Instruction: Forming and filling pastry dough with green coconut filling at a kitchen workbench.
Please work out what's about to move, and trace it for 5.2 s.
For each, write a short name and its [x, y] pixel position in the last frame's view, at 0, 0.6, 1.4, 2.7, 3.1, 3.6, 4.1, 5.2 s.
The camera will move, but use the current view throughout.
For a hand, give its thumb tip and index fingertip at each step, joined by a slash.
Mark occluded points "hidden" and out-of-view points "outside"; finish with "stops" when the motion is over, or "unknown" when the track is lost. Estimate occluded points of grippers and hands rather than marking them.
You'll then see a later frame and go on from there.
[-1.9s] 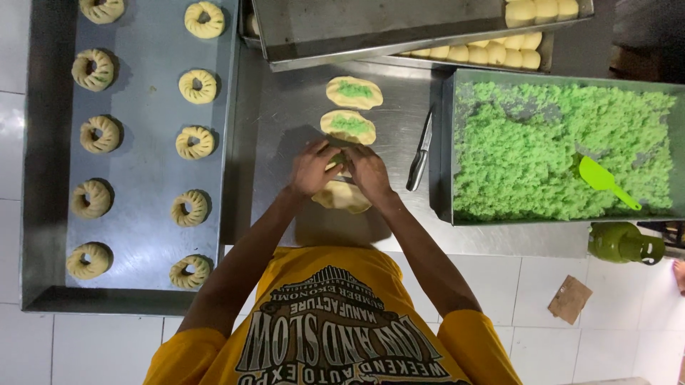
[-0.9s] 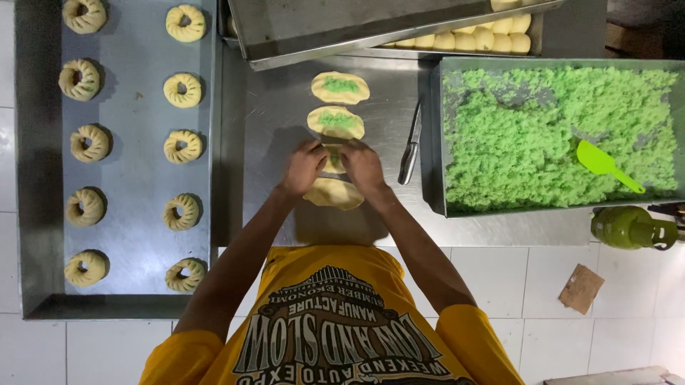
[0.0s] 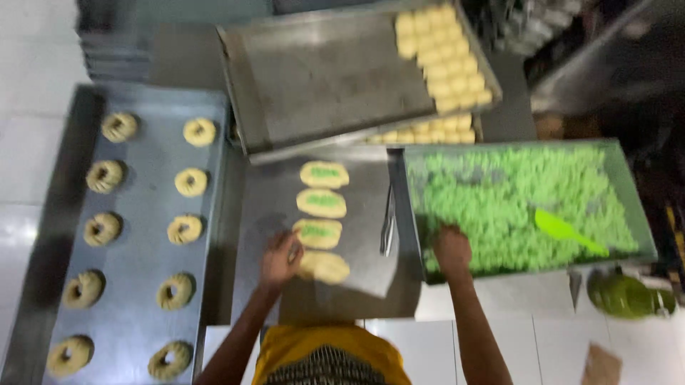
left hand: [301, 248]/[299, 230] [311, 266]/[308, 247] [299, 266]/[297, 253] [311, 260]/[312, 252] [312, 261]/[312, 256] [302, 252]/[301, 240] [304, 254]/[304, 245] [323, 261]/[321, 256]
right hand: [431, 236]/[443, 232] [452, 243]/[453, 241] [378, 249]/[375, 242] [322, 263]/[321, 257] [431, 234]/[432, 227] [443, 228]/[444, 227] [391, 234]/[390, 230] [338, 258]/[336, 249]

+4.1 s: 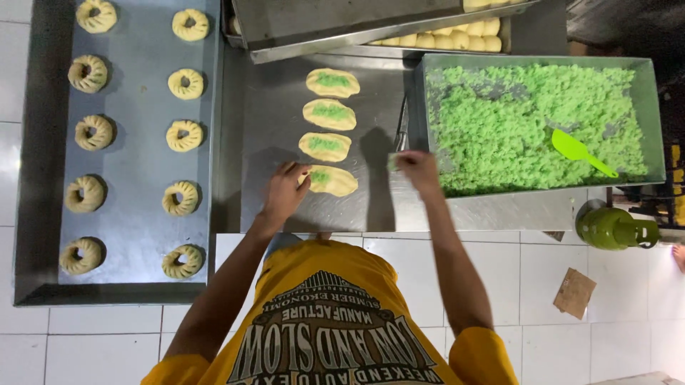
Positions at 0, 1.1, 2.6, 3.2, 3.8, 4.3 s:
left hand: [308, 176]/[308, 167] [327, 185]/[326, 180] [316, 184]/[311, 181] [310, 217]/[311, 202] [314, 195]/[318, 170] [317, 185]/[323, 175]
right hand: [398, 160]/[398, 155] [343, 183]/[341, 174] [335, 183]/[336, 179] [326, 215]/[321, 198] [338, 193]/[332, 167] [333, 192]/[328, 171]

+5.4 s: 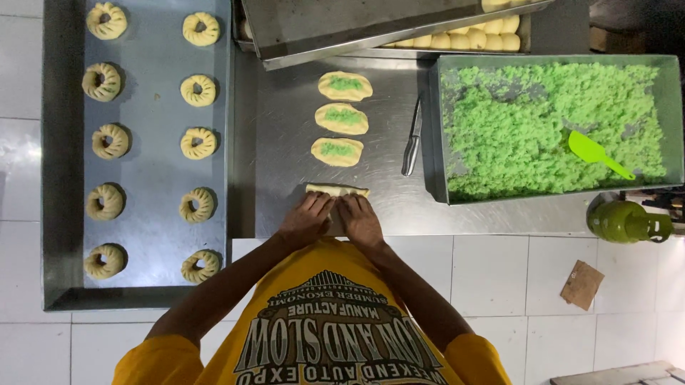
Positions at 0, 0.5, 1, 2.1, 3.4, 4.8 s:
pastry dough piece: [337, 190] [336, 190] [336, 195] [334, 203] [293, 69] [286, 79]
left hand: [328, 223]/[332, 199] [327, 224]/[330, 198] [327, 225]/[329, 202] [315, 214]/[322, 198] [270, 95]/[268, 86] [335, 159]/[336, 139]
right hand: [345, 219]/[340, 201] [342, 224]/[339, 202] [338, 229]/[338, 204] [353, 219]/[346, 204] [333, 99]/[321, 92] [347, 159]/[344, 137]

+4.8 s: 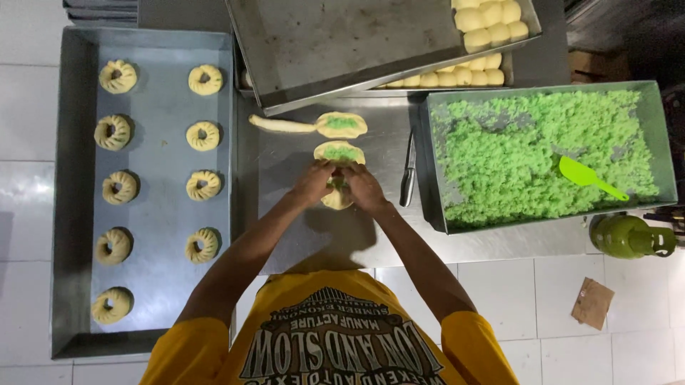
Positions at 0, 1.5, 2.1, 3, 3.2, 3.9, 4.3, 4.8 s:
left hand: [332, 190]/[332, 171] [332, 204]/[333, 188] [326, 208]/[327, 190] [337, 225]/[335, 203] [334, 224]/[335, 201] [331, 230]/[333, 203] [332, 229]/[332, 205] [327, 211]/[330, 190]
right hand: [343, 190]/[340, 169] [351, 199]/[346, 190] [355, 202]/[352, 191] [347, 222]/[341, 204] [343, 221]/[342, 204] [342, 223]/[337, 207] [344, 220]/[339, 203] [350, 214]/[347, 194]

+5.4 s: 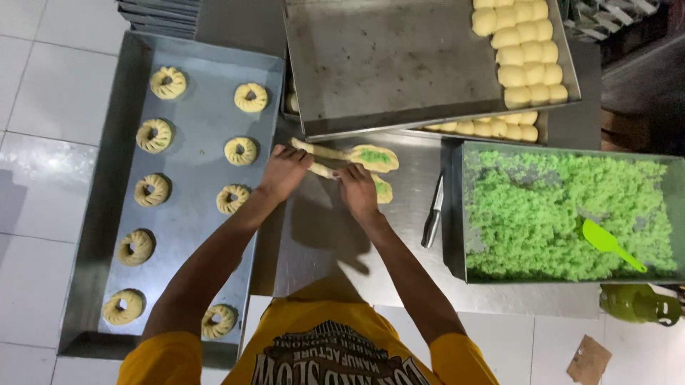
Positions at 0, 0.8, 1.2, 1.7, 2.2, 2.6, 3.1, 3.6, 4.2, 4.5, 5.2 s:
pastry dough piece: [376, 189] [376, 189] [363, 178] [363, 188] [360, 193] [362, 192] [365, 195] stops
left hand: [305, 166]/[306, 163] [312, 177]/[308, 148] [359, 213]/[362, 188] [351, 205]/[355, 188] [349, 192]/[357, 175] [342, 197]/[350, 187] [347, 200]/[351, 184] [352, 215]/[355, 201] [354, 223]/[356, 204] stops
right hand: [342, 180]/[339, 175] [325, 179]/[330, 158] [367, 209]/[368, 191] [374, 209]/[375, 189] [365, 194]/[364, 176] [367, 200]/[370, 184] [376, 201]/[373, 189] [367, 216]/[368, 201] [377, 214]/[371, 200] [361, 221]/[363, 204] [361, 221]/[360, 204]

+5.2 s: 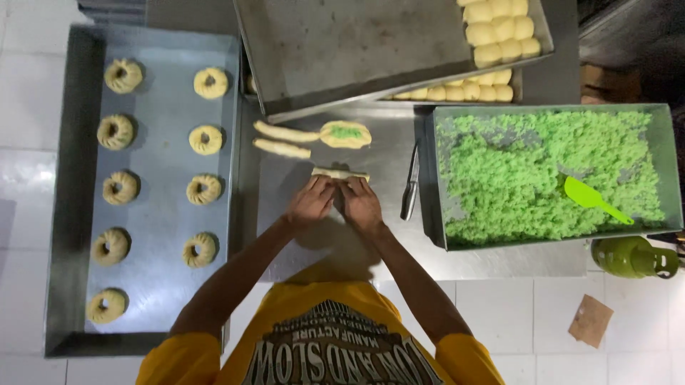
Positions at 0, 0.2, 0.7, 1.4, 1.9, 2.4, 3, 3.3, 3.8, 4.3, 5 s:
pastry dough piece: [340, 174] [341, 172] [340, 179] [339, 185] [294, 167] [271, 154] stops
pastry dough piece: [346, 135] [346, 135] [346, 135] [346, 135] [346, 135] [342, 134] [343, 138] [344, 144] [342, 138] [338, 148] [343, 142]
left hand: [332, 201]/[333, 183] [332, 201]/[335, 179] [332, 204]/[334, 184] [329, 196]/[333, 178] [277, 167]/[283, 159] [334, 172]/[335, 145] [334, 170]/[334, 148] [340, 137]/[339, 114] [336, 156]/[339, 139] [332, 174]/[333, 159] [333, 168]/[337, 149]
right hand: [343, 198]/[340, 181] [344, 200]/[341, 182] [342, 197]/[342, 183] [357, 196]/[354, 178] [320, 176]/[316, 166] [348, 164]/[347, 140] [351, 177]/[350, 157] [355, 133]/[351, 112] [354, 155]/[351, 144] [345, 171]/[341, 154] [346, 171]/[343, 154]

